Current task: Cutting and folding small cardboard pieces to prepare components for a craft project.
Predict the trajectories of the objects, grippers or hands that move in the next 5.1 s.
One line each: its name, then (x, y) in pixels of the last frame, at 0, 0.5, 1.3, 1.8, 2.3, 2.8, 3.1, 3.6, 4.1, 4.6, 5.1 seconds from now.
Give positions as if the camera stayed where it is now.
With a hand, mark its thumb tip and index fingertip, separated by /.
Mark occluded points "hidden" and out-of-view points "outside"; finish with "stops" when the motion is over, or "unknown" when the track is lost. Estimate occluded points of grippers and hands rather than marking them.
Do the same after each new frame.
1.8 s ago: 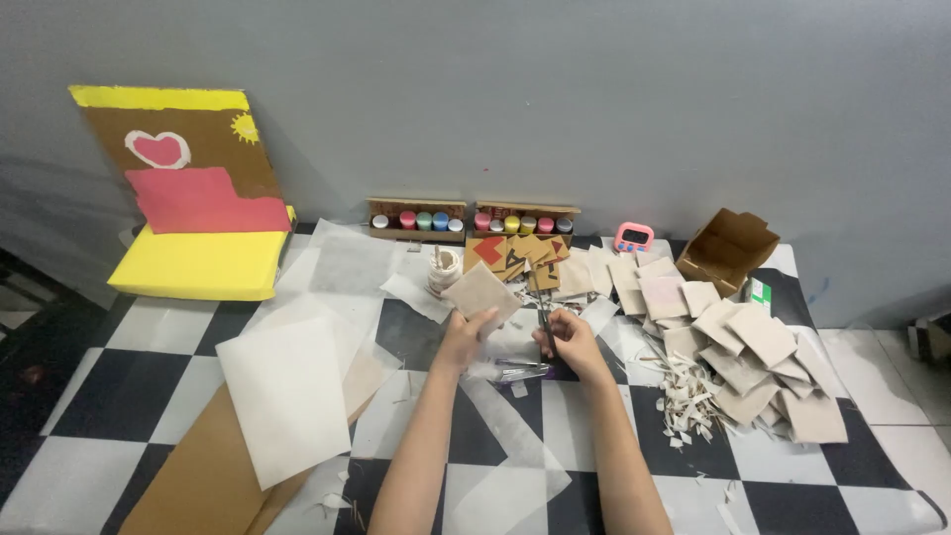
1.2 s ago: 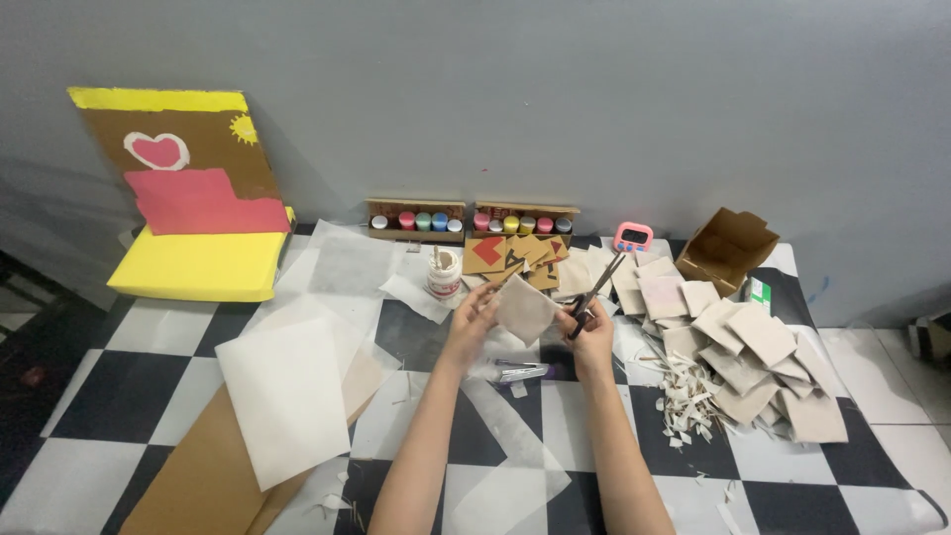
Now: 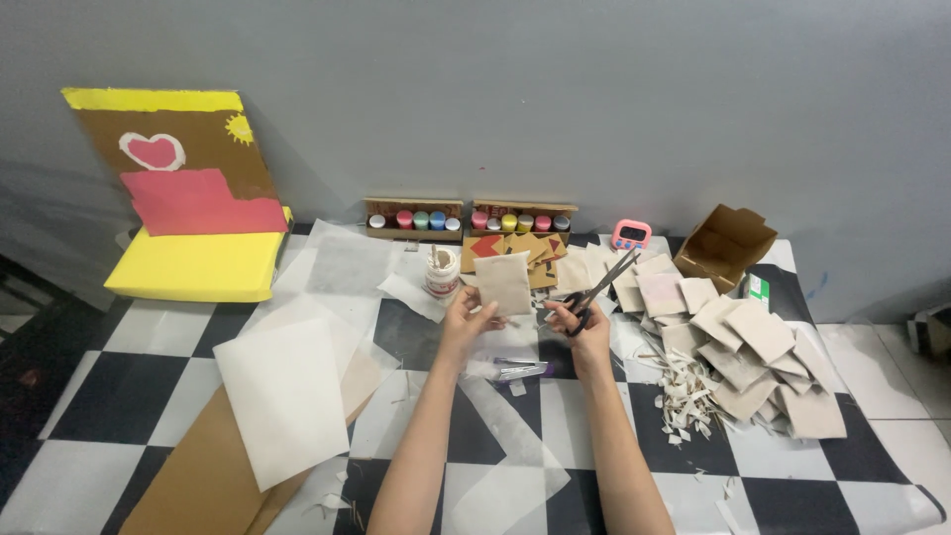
black-handled scissors: (591, 296) (581, 303) (544, 314) (540, 342) (535, 343) (533, 341) (534, 340) (544, 313) (547, 311) (580, 296) (559, 302)
paper-covered cardboard square: (502, 284) (516, 311) (505, 326) (505, 329) (501, 328) (499, 326) (499, 325) (501, 322) (504, 320) (516, 303) (500, 305)
left hand: (495, 304)/(485, 295) (514, 312)/(491, 281) (495, 303)/(495, 298) (500, 307)/(501, 303) (499, 303)/(497, 299) (497, 302)/(496, 298) (495, 301)/(494, 298) (493, 301)/(494, 296) (496, 302)/(495, 297) (520, 324)/(513, 305) (529, 331)/(515, 305)
right hand: (556, 306)/(566, 306) (538, 319)/(556, 308) (530, 327)/(538, 326) (524, 351)/(534, 352) (521, 349)/(532, 352) (520, 345)/(530, 351) (518, 346)/(531, 353) (530, 326)/(540, 334) (528, 335)/(537, 331) (549, 317)/(555, 313) (531, 325)/(538, 323)

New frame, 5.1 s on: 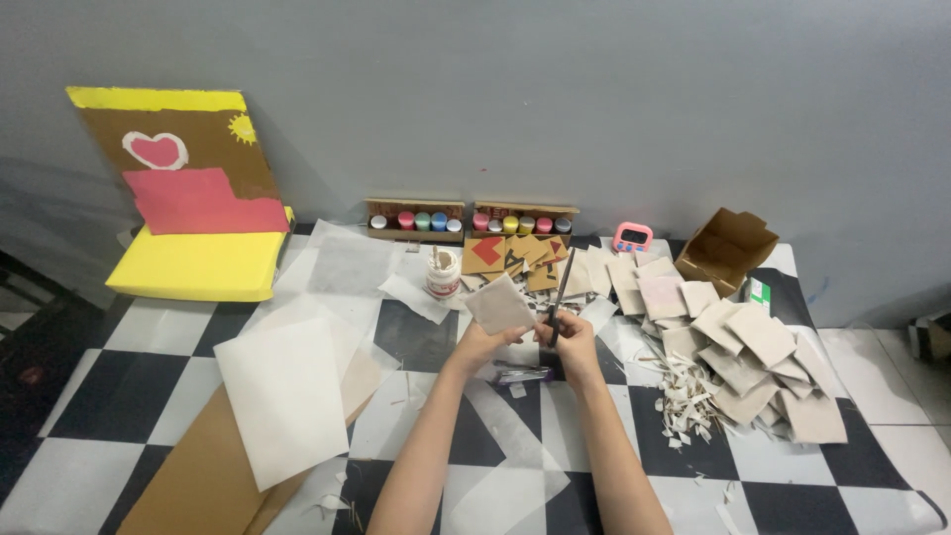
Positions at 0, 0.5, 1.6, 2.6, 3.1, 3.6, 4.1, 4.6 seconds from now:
black-handled scissors: (559, 303) (551, 316) (542, 340) (536, 314) (531, 322) (523, 320) stops
paper-covered cardboard square: (499, 306) (475, 297) (468, 295) (470, 292) (480, 295) (520, 307) (645, 276) (749, 301)
left hand: (528, 333)/(515, 306) (502, 318)/(491, 296) (494, 317)/(483, 290) (497, 313)/(491, 302) (507, 318)/(495, 313) (529, 340)/(515, 317) (511, 324)/(518, 332) (522, 335)/(524, 338)
right hand: (531, 327)/(538, 324) (536, 333)/(535, 324) (539, 360)/(551, 363) (549, 335)/(553, 318) (548, 320)/(548, 316) (547, 328)/(554, 312) (648, 303)/(648, 299) (723, 325)/(724, 319)

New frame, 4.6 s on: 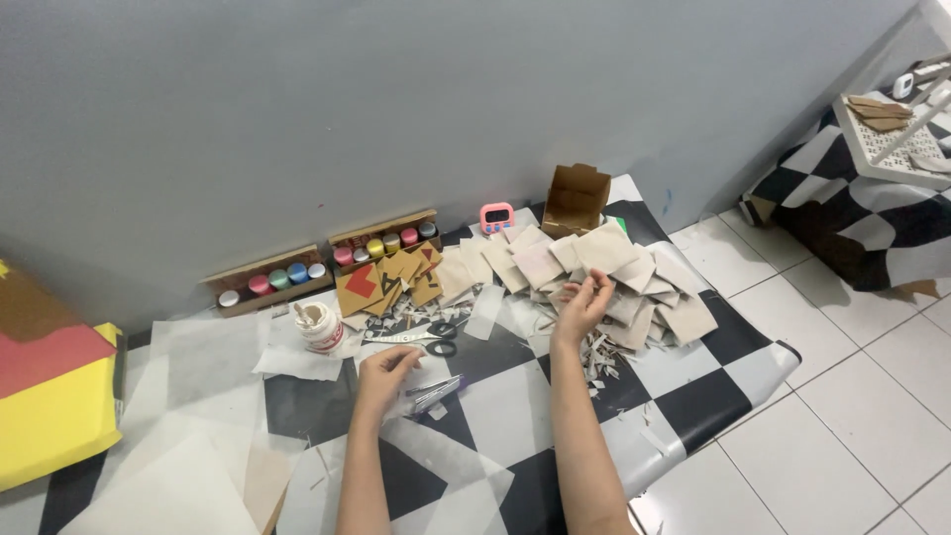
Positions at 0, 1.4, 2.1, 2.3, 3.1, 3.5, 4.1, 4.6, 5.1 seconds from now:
paper-covered cardboard square: (605, 250) (607, 269) stops
purple and silver stapler: (435, 394) (414, 358) (399, 345) (403, 339) (398, 345) (407, 368) (407, 368) hidden hidden
brown cardboard square with black stripe: (426, 288) (426, 288) (426, 288) (426, 288) (426, 288) (416, 307) (427, 287) (453, 364) (409, 407)
wide translucent paper strip: (468, 502) (468, 502) (468, 502) (468, 502) (405, 446) (417, 456) (403, 450) (391, 417) (366, 404)
narrow translucent paper strip: (434, 450) (434, 450) (434, 450) (420, 447) (293, 491) (339, 438) (339, 438) hidden hidden
left hand: (416, 356)/(420, 358) (417, 372)/(413, 347) (365, 347)/(371, 343) (377, 428)/(362, 411) (408, 487)/(398, 435) (422, 495)/(403, 439) (397, 477)/(383, 466) (373, 472)/(366, 415) (300, 419)/(335, 374)
right hand: (593, 278)/(592, 271) (421, 354)/(417, 341) (412, 351)/(414, 333) (410, 348)/(412, 329) (408, 351)/(412, 330) (421, 317)/(430, 299) (438, 285)/(444, 285) (464, 331)/(465, 332) (429, 379)/(432, 379)

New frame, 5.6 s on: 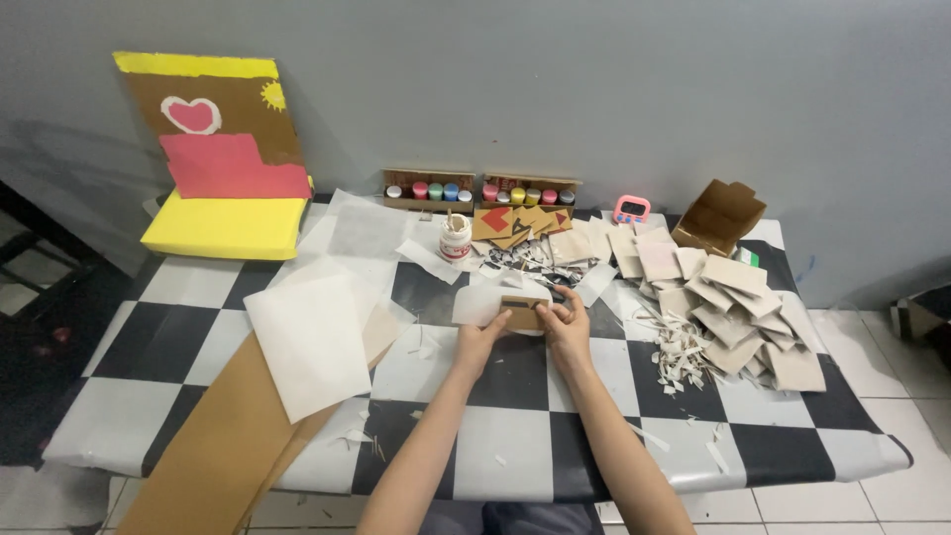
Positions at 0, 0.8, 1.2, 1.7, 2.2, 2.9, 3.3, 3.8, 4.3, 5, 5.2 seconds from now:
black-handled scissors: (547, 279) (547, 279) (547, 279) (547, 279) (547, 279) (547, 279) (547, 279) (547, 279) (550, 280) (555, 284) (567, 275)
brown cardboard square with black stripe: (523, 312) (525, 313) (528, 310) (530, 310) (528, 311) (527, 310) (529, 310) (526, 334) (521, 341) stops
left hand: (512, 315)/(498, 305) (510, 309)/(495, 300) (504, 305)/(490, 307) (508, 308)/(497, 311) (515, 317)/(501, 313) (504, 310)/(497, 311) (503, 308)/(495, 317) (495, 306)/(489, 308) (484, 299)/(477, 296) (478, 301)/(471, 298) (477, 303)/(469, 299)
right hand: (539, 307)/(556, 287) (540, 306)/(548, 284) (545, 309)/(556, 285) (547, 308)/(558, 286) (545, 309)/(562, 294) (545, 308)/(544, 303) (546, 307)/(544, 303) (554, 311)/(551, 290) (557, 302)/(555, 288) (572, 304)/(574, 291) (595, 303)/(596, 293)

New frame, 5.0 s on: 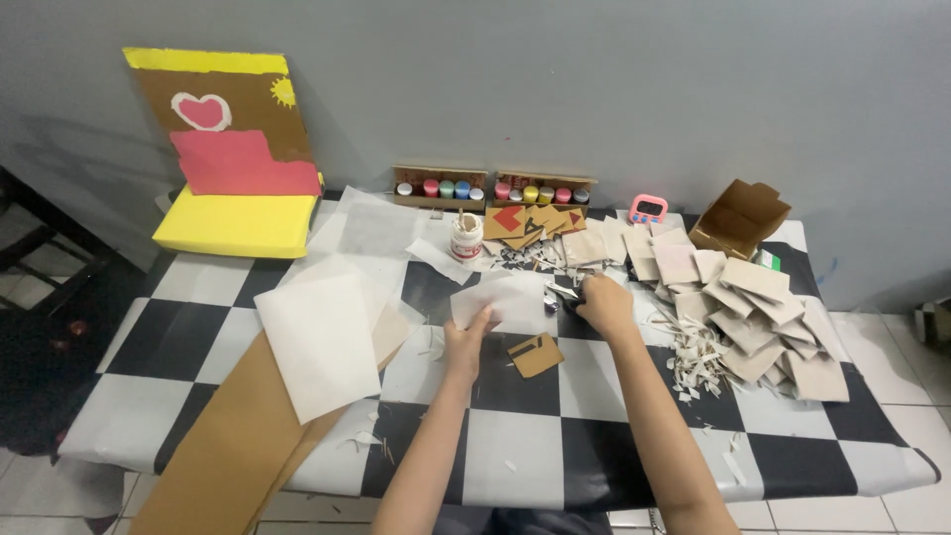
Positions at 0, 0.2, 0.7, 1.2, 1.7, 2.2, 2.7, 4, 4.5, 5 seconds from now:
black-handled scissors: (572, 291) (586, 284) (546, 351) (511, 357) (510, 350) (511, 347) (512, 347) (515, 347) (519, 346) (531, 332)
wide translucent paper strip: (499, 303) (501, 298) (486, 295) (485, 301) (491, 301) (492, 298) (494, 299) (503, 301) (509, 302) (525, 297)
small translucent paper square: hidden hidden hidden hidden hidden hidden hidden (480, 293) (486, 294) (460, 297)
right hand: (586, 309)/(589, 296) (611, 309)/(612, 299) (547, 390)/(556, 381) (506, 377)/(519, 380) (503, 369)/(512, 369) (506, 366)/(512, 370) (504, 363)/(511, 371) (509, 361)/(516, 374) (512, 356)/(517, 370) (523, 348)/(529, 362)

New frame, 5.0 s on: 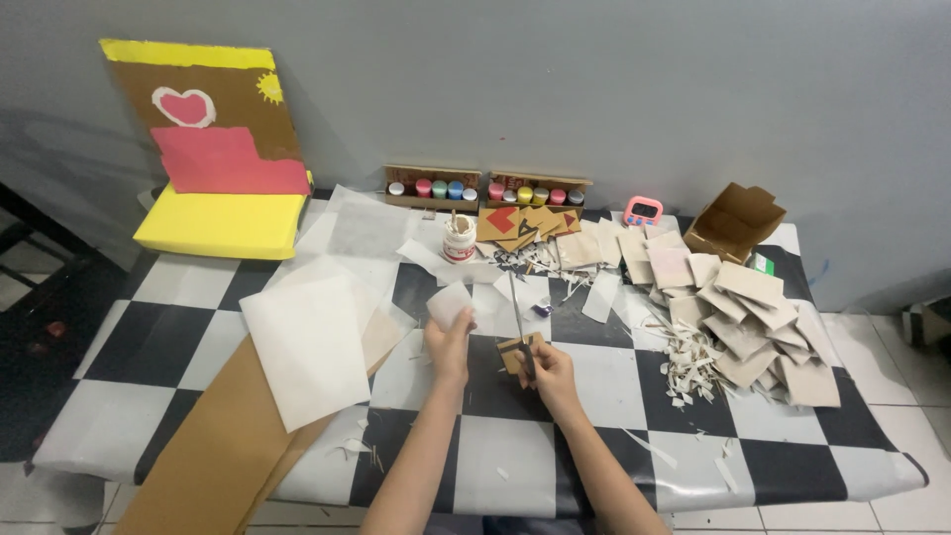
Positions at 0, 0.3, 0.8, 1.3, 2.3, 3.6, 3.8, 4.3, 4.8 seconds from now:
black-handled scissors: (523, 336) (531, 332) (544, 327) (593, 302) (586, 300) (525, 339) (525, 337) (525, 334) (526, 328)
wide translucent paper strip: (519, 297) (519, 297) (517, 306) (519, 306) (524, 294) (475, 275) (472, 275) (476, 278) (481, 280)
small translucent paper square: (450, 306) (471, 308) stops
left hand: (471, 306)/(458, 306) (472, 306)/(433, 286) (523, 301)/(505, 289) (517, 338)/(515, 286) (511, 302)/(511, 298) (469, 286)/(467, 279) (461, 288)/(458, 282) (477, 290)/(476, 282) (482, 292)/(481, 286)
right hand: (515, 353)/(521, 367) (524, 349)/(529, 363) (530, 342)/(533, 357) (566, 306)/(560, 309) (548, 303)/(569, 297) (522, 354)/(532, 365) (524, 354)/(535, 365) (521, 350)/(531, 358) (523, 345)/(531, 354)

